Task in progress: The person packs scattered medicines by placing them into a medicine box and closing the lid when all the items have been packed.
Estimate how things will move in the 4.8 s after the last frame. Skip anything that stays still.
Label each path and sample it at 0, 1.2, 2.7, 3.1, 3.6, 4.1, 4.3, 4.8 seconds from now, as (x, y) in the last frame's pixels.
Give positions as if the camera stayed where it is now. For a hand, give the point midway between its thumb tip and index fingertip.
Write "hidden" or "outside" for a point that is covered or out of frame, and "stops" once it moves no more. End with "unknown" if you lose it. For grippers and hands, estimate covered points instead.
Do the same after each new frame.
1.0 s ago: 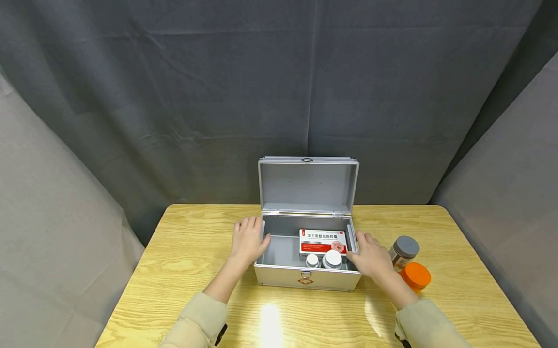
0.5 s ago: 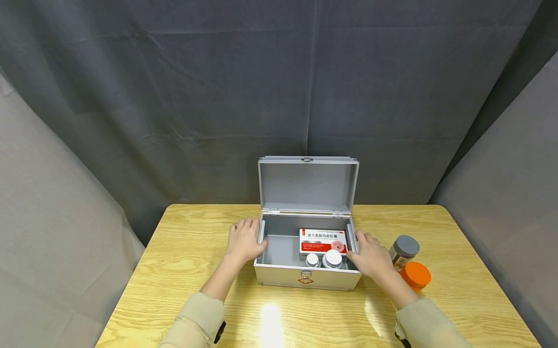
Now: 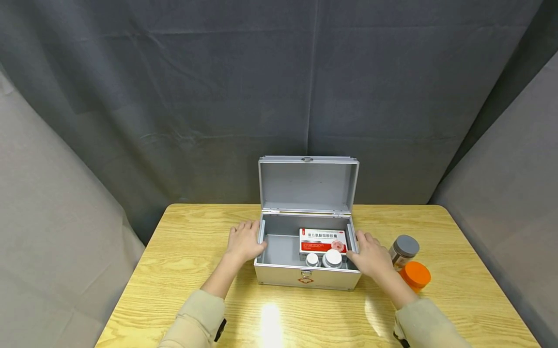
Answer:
medicine bottle with gray cap: (403, 251) (403, 251) (403, 251) (392, 257) (393, 254) (392, 253) (392, 252) (388, 247)
right hand: (358, 239) (358, 240) (390, 232) (397, 236) (400, 239) (401, 238) (401, 239) (398, 233)

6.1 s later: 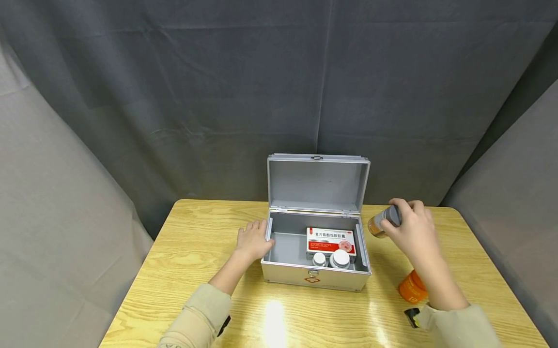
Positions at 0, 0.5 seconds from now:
medicine bottle with gray cap: (385, 221) (362, 215)
right hand: (394, 211) (372, 206)

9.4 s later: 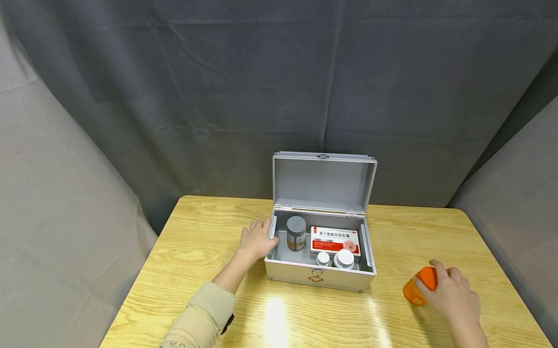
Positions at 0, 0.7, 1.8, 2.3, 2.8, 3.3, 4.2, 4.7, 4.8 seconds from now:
orange medicine jar: (420, 286) (419, 285) (419, 283) (416, 276) (413, 266) (403, 248) (376, 228) (352, 226) (347, 226)
right hand: (427, 267) (427, 270) (429, 269) (426, 263) (422, 252) (413, 237) (386, 217) (361, 215) (358, 215)

